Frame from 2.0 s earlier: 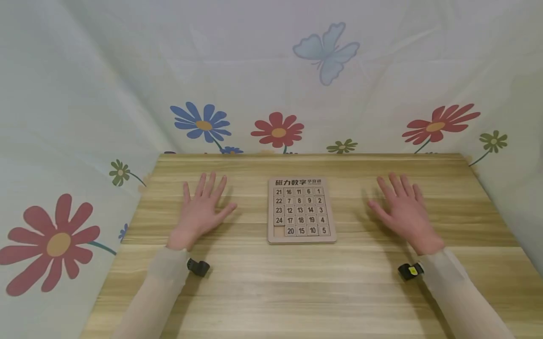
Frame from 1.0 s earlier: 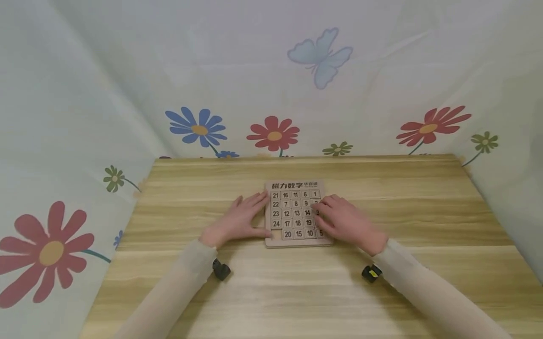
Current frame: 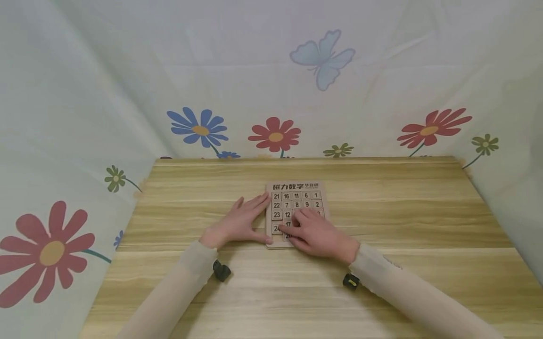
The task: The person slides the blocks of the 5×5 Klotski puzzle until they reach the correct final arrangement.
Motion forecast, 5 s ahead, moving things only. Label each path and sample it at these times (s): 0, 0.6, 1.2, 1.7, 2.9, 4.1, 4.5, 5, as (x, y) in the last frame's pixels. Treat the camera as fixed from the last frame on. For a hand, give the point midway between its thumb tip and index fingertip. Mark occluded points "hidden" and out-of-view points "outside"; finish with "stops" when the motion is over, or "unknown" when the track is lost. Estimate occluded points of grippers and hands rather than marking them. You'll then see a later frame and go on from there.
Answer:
wooden tile numbered 23: (277, 215) (277, 215) (277, 214) (277, 220) (277, 226) stops
right hand: (278, 231) (279, 239) (276, 219) (276, 222) (277, 214) (277, 222) (277, 208) (275, 205)

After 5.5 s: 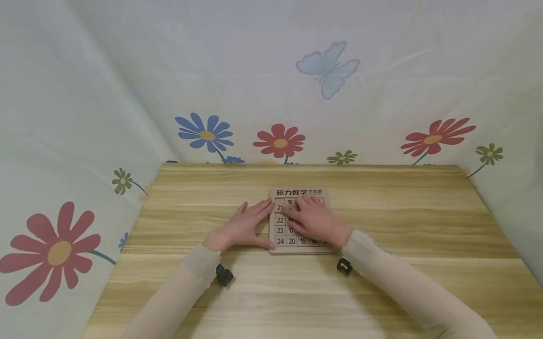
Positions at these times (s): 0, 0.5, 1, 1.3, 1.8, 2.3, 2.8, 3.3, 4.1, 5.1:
right hand: (279, 215) (282, 215) (285, 208) (281, 208) (286, 207) (297, 208) (290, 208) (288, 207) (306, 207) (298, 208)

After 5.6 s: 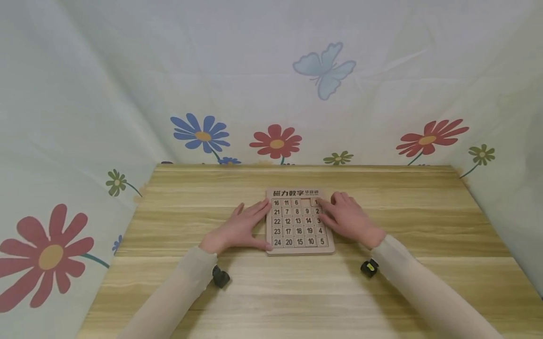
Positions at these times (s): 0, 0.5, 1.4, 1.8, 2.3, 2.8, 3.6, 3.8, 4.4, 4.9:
right hand: (311, 207) (308, 209) (308, 210) (315, 218) (314, 212) (314, 216) (316, 225) (315, 222) (315, 225) (320, 238)

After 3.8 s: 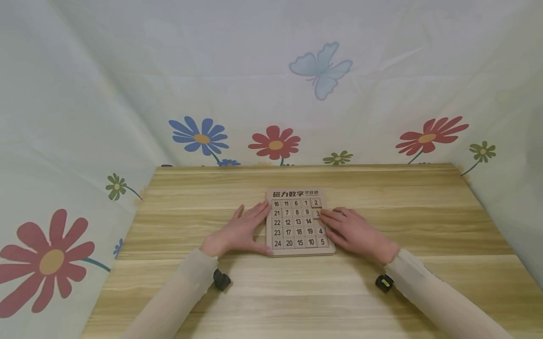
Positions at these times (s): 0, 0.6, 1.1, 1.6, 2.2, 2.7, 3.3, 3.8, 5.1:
wooden tile numbered 5: (322, 241) (322, 241) (322, 241) (322, 241) (322, 241) (322, 241) (322, 242) (321, 233) (321, 229)
right hand: (315, 223) (315, 225) (320, 239) (320, 238) (318, 232) (317, 232) (322, 252) (320, 243) (318, 250)

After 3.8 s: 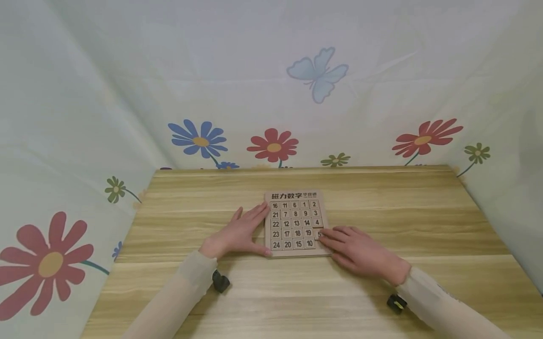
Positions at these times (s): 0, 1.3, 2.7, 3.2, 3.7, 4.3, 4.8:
wooden tile numbered 20: (288, 245) (288, 245) (288, 245) (288, 245) (288, 245) (290, 243) (298, 242)
right hand: (318, 244) (316, 251) (301, 252) (309, 252) (297, 251) (289, 254) (300, 252)

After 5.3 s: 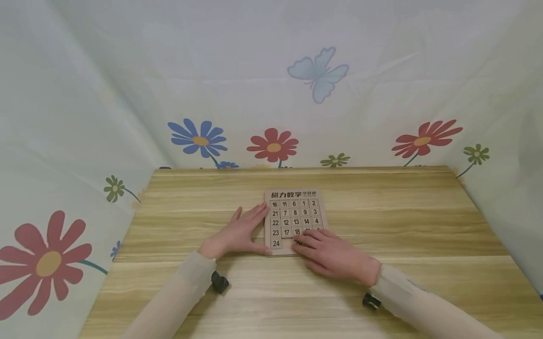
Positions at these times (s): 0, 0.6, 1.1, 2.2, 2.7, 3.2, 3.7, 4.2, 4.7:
right hand: (291, 252) (276, 254) (284, 254) (276, 240) (278, 248) (277, 233) (276, 229) (276, 238) (276, 231)

